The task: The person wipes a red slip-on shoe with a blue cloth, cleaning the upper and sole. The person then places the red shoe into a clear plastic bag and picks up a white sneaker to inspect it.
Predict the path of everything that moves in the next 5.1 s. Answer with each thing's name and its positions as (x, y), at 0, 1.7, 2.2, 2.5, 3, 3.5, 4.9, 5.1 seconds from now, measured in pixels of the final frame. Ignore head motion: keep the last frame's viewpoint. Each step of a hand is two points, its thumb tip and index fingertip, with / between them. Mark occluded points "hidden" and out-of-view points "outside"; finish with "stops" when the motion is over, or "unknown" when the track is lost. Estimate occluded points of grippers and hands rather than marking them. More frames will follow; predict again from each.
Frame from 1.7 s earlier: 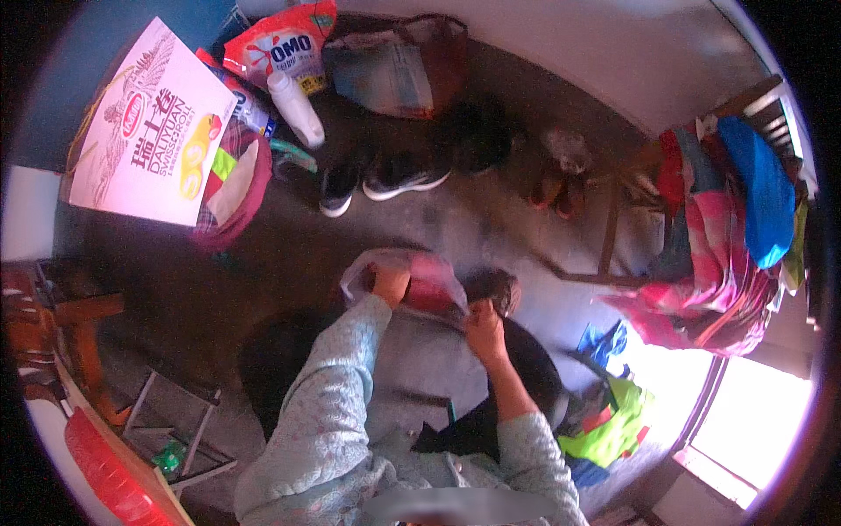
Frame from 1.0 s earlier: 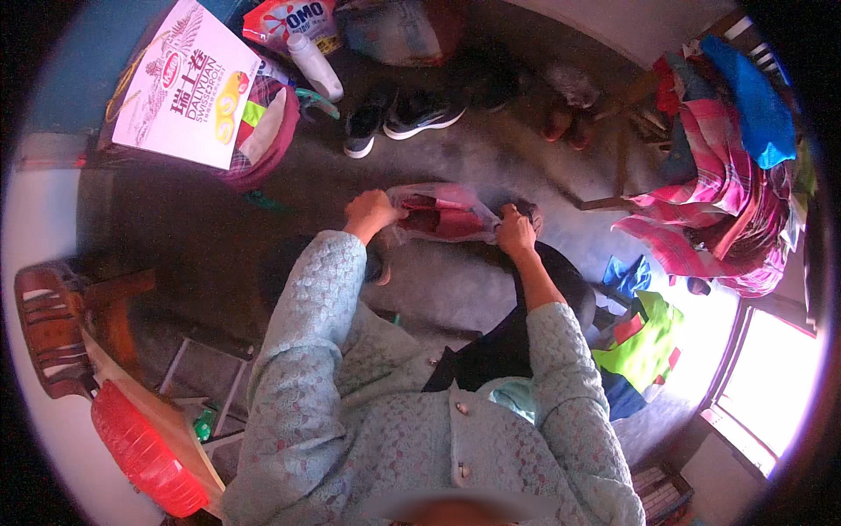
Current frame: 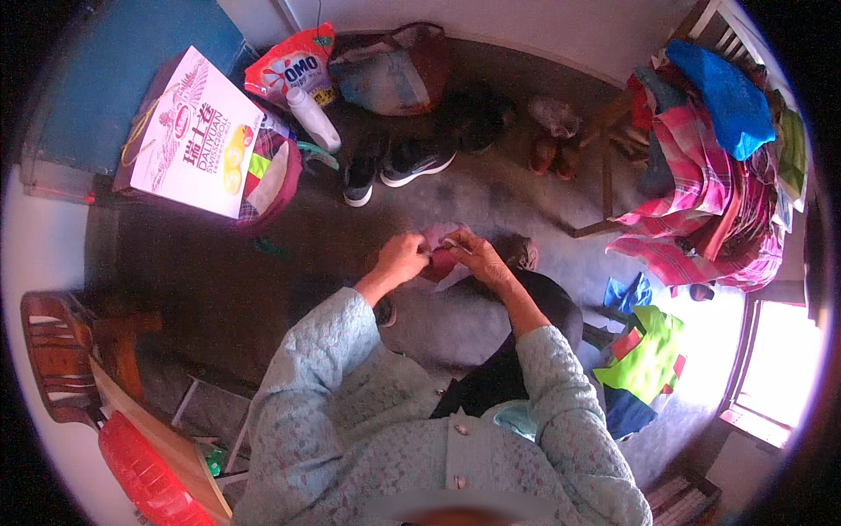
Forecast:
clear plastic bag with red shoes: (442, 258) (438, 256) (454, 260) (464, 242) (464, 231) stops
pair of black sneakers: (394, 166) (394, 166) (394, 166) (394, 166) (394, 166) (396, 160) (378, 193) (388, 191)
left hand: (425, 254)/(422, 248) (472, 220)/(468, 210) (460, 220)/(456, 214) (456, 244)/(449, 230) (418, 219)/(414, 205) (397, 190)/(399, 174) (382, 220)/(366, 207) (408, 125)/(398, 109)
right hand: (450, 252)/(446, 243) (466, 221)/(455, 224) (474, 215)/(470, 230) (485, 211)/(477, 223) (496, 220)/(490, 234) (496, 243)/(490, 257) stops

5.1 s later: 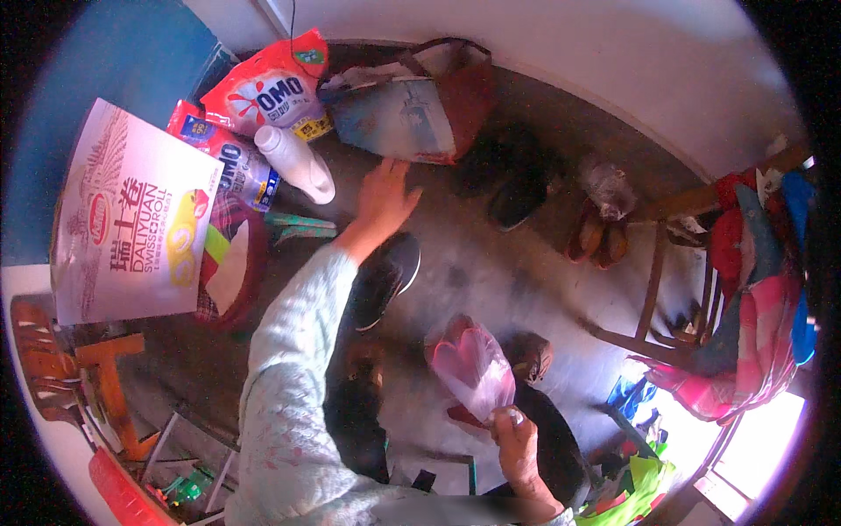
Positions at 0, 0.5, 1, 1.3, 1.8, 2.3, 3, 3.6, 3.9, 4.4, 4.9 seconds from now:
clear plastic bag with red shoes: (470, 372) (482, 371) (485, 373) (481, 382) (487, 393) (501, 396) (541, 385) (545, 385) (534, 368) (540, 332) (536, 313)
blue and red tote bag: (407, 105) (408, 107) (407, 110) (446, 147) (480, 283) (482, 304) (453, 369) (456, 367) (454, 369) (447, 362) (443, 359)
left hand: (417, 195)/(406, 168) (444, 113)/(444, 87) (440, 87)/(441, 81) (459, 133)/(465, 121) (454, 304)/(454, 298) (433, 372)/(437, 367) (425, 428)/(448, 409) (413, 429)/(419, 414) (414, 430)/(414, 417) (409, 427)/(402, 420) (407, 434)/(405, 426)
right hand: (500, 414)/(489, 424) (508, 412)/(499, 426) (518, 409)/(507, 427) (529, 403)/(519, 422) (553, 396)/(542, 410) (581, 397)/(564, 407) (609, 398)/(593, 409) (616, 399)/(598, 406) (594, 375)/(581, 375) (599, 321)/(586, 322) (560, 325)/(569, 319)

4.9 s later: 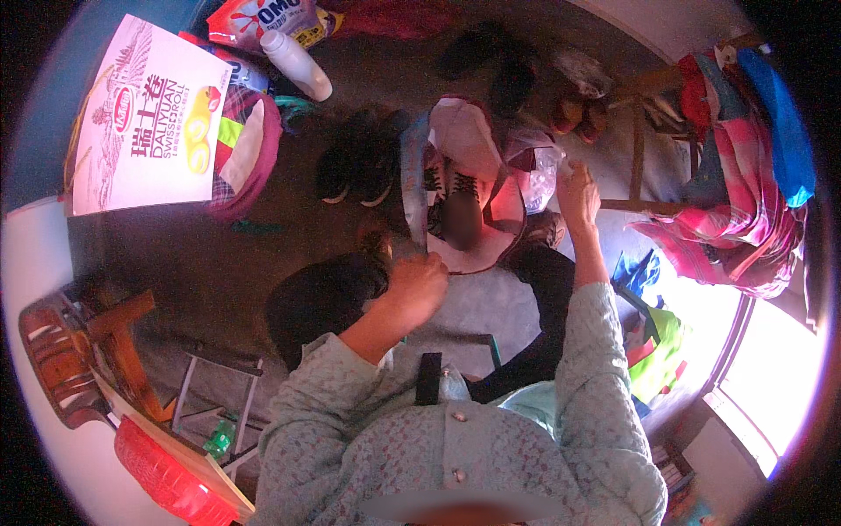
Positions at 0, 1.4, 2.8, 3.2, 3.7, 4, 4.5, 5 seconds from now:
blue and red tote bag: (461, 187) (457, 185) (536, 348) stops
white sneaker with black laces: (464, 200) (467, 204) (491, 108) (486, 113) (535, 143) (548, 151) (585, 157) (590, 165)
left hand: (434, 285)/(431, 279) (452, 284)/(449, 280) (519, 209)/(494, 177) (464, 173)/(461, 154) (494, 194)/(497, 170) (507, 200)/(506, 181) (508, 204)/(502, 203) (417, 151)/(416, 147)
right hand: (560, 171)/(568, 169) (471, 247)/(473, 239) (508, 243)/(519, 235) (561, 251)/(578, 222) (564, 246)/(530, 187) (548, 246)/(531, 188) (596, 239)/(554, 187) (600, 199)/(558, 171)

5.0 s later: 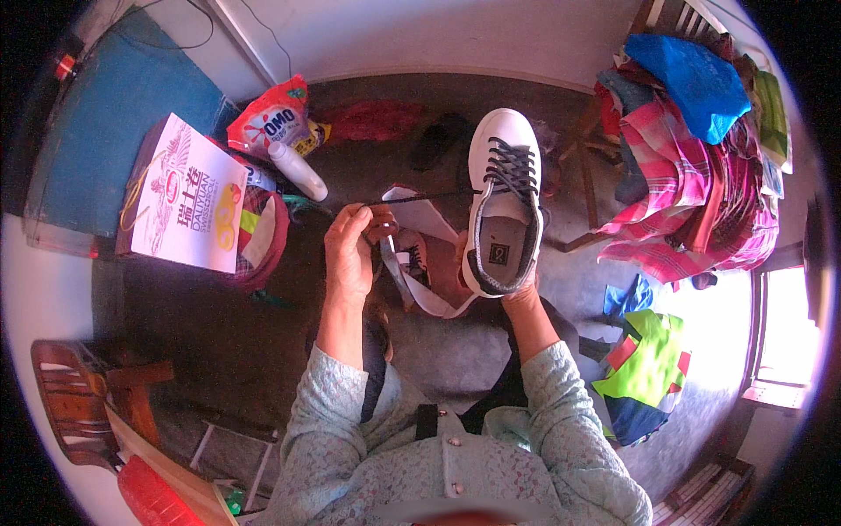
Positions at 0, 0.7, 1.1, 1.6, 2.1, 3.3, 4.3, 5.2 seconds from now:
white sneaker with black laces: (505, 200) (453, 216) (453, 216) (467, 205) (474, 207) (441, 231) (500, 246) (490, 259)
left hand: (365, 212)/(366, 211) (429, 244)/(429, 226) (423, 242)/(423, 227) (420, 235)/(412, 236) (415, 239)/(446, 222) (432, 240)/(441, 239) (457, 266)/(471, 253) (461, 303)/(471, 269)
right hand: (527, 226)/(489, 215) (478, 260)/(454, 240) (477, 268)/(453, 243) (468, 272)/(458, 236) (476, 274)/(465, 236) (519, 234)/(485, 202) (560, 250)/(526, 185) (553, 260)/(509, 188)

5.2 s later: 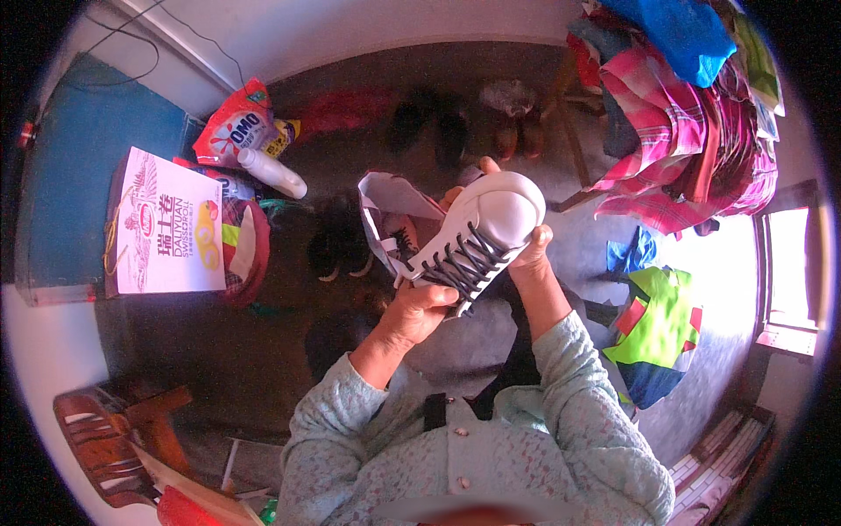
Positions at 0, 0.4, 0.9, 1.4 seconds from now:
white sneaker with black laces: (473, 239) (465, 239) (463, 233) (422, 217)
right hand: (542, 234)/(484, 159) (534, 227)/(476, 157) (525, 213)/(474, 159) (505, 217)/(465, 170)

